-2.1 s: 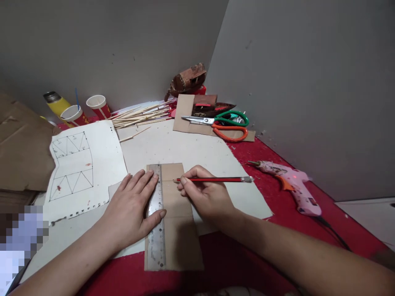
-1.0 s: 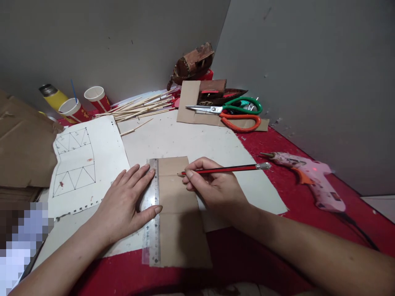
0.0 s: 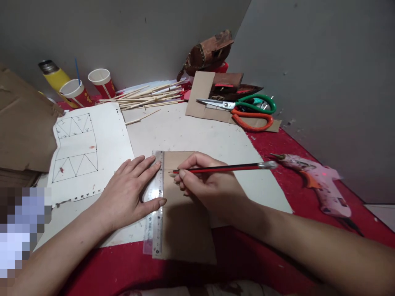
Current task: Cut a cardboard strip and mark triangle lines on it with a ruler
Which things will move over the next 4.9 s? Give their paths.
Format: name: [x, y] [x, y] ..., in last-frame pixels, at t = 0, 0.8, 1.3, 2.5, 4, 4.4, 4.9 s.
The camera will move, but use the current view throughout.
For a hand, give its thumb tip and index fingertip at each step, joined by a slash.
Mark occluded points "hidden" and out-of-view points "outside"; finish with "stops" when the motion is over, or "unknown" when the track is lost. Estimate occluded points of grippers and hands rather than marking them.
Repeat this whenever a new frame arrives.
clear plastic ruler: [156, 201] [156, 202] [156, 202] [156, 203] [166, 184] [166, 189] [173, 206]
red and black pencil: [223, 169] [208, 174] [205, 178] [262, 162] [260, 154] stops
left hand: [165, 200]/[161, 164] [163, 200]/[162, 165] [163, 200]/[162, 164] [162, 197]/[159, 163] [193, 209]/[179, 177] [171, 205]/[168, 180] [175, 230]/[175, 196]
right hand: [179, 174]/[183, 175] [174, 174]/[176, 180] [174, 175]/[177, 182] [208, 157]/[204, 158] [219, 153]/[219, 156] [218, 154]/[218, 157] [216, 155]/[216, 159]

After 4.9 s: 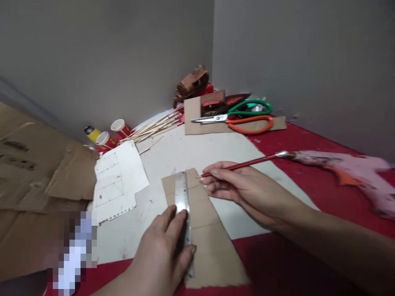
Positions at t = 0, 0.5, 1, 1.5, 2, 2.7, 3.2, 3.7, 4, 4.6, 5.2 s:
clear plastic ruler: [185, 219] [187, 221] [183, 229] [180, 217] [186, 222] [188, 221] [189, 225] stops
red and black pencil: [241, 165] [238, 167] [233, 176] [231, 176] [234, 172] [231, 175] [230, 174] [230, 174] [229, 174] [232, 174] [236, 173]
rectangular cardboard strip: [196, 224] [200, 226] [195, 233] [190, 230] [190, 226] stops
left hand: [188, 242]/[185, 210] [192, 240]/[188, 211] [173, 222]/[167, 197] [182, 224]/[184, 206] [189, 222]/[192, 205] [187, 209]/[186, 190] [192, 220]/[189, 193] [193, 220]/[190, 193] [194, 222]/[190, 193] [189, 218]/[189, 192] [184, 216]/[185, 187]
right hand: [206, 170]/[207, 173] [206, 174]/[205, 176] [204, 180]/[203, 185] [205, 182]/[200, 187] [207, 179]/[202, 180] [204, 182]/[201, 183] [203, 181]/[202, 182] stops

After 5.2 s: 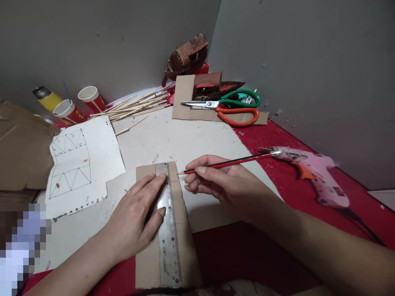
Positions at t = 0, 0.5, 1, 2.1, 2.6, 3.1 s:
red and black pencil: [226, 164] [226, 175] [220, 177] [221, 184] [220, 182] [219, 181]
left hand: [161, 208]/[166, 177] [163, 210]/[162, 169] [163, 210]/[164, 172] [165, 210]/[166, 175] unknown
right hand: [189, 171]/[188, 170] [184, 182]/[183, 182] [183, 185]/[185, 188] [184, 187]/[187, 194] stops

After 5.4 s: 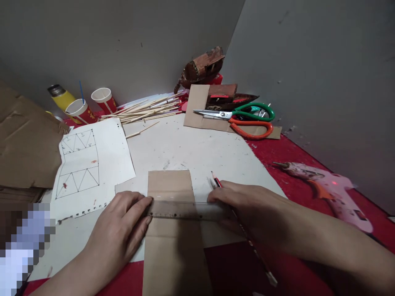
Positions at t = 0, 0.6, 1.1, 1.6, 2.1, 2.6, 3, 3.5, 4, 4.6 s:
clear plastic ruler: [184, 210] [182, 220] [156, 185] [164, 211] [167, 211] [168, 207] stops
red and black pencil: hidden [303, 223] [209, 256] [233, 235] [228, 229] [230, 223] [229, 218] [232, 224] stops
left hand: [146, 217]/[154, 202] [152, 227]/[148, 245] [194, 220]/[174, 225] [160, 269]/[179, 243] [166, 255]/[169, 213] [167, 256]/[168, 214] stops

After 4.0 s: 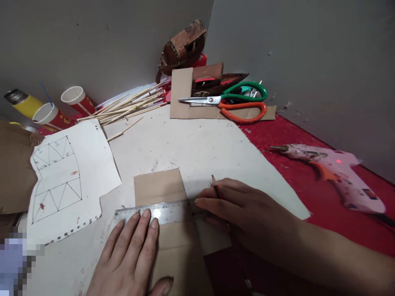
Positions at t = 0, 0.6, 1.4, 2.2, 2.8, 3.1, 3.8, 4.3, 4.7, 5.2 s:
clear plastic ruler: [159, 213] [160, 213] [162, 214] [158, 213] [148, 214] [147, 214] [155, 212] [159, 213] stops
red and black pencil: [230, 226] [229, 225] [229, 227] [226, 198] [163, 180] [162, 180] [158, 170] [174, 170] [190, 170] [205, 176]
left hand: [164, 267]/[157, 224] [165, 271]/[157, 223] [164, 269]/[160, 224] [164, 270]/[161, 223] [169, 272]/[162, 222] [166, 272]/[161, 222] [171, 276]/[161, 225] [165, 270]/[161, 223] [164, 269]/[161, 222] [167, 272]/[162, 223]
right hand: [211, 209]/[195, 207] [211, 208]/[196, 208] [211, 208]/[195, 207] [161, 212]/[162, 226] [135, 200]/[144, 206] [134, 201]/[144, 206] [146, 199]/[154, 202] [162, 196]/[172, 202] [172, 195]/[183, 202] [180, 192]/[199, 200]

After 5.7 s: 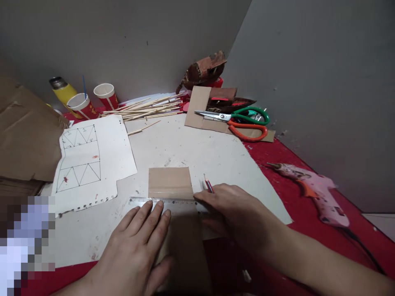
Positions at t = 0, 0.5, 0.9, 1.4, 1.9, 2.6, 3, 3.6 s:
clear plastic ruler: [171, 206] [201, 182] [209, 189] [250, 186] [356, 138] [229, 122] [204, 179] [141, 204]
red and black pencil: [222, 220] [283, 245] [258, 233] outside hidden [352, 179] [316, 215] [242, 212]
rectangular cardboard strip: [176, 228] [176, 228] [178, 229] [182, 251] [192, 247] [176, 223] [174, 230] [174, 230]
left hand: [168, 249]/[172, 215] [143, 210]/[141, 189] [153, 221]/[147, 191] [151, 260]/[148, 212] [164, 240]/[152, 193] [160, 206]/[151, 187] [153, 199]/[146, 185] [154, 169]/[148, 165]
right hand: [204, 213]/[196, 212] [221, 212]/[222, 221] [211, 211]/[210, 211] [255, 255]/[238, 252] [363, 208]/[301, 199] [267, 148]/[251, 157] [241, 188]/[232, 193] [195, 192]/[192, 198]

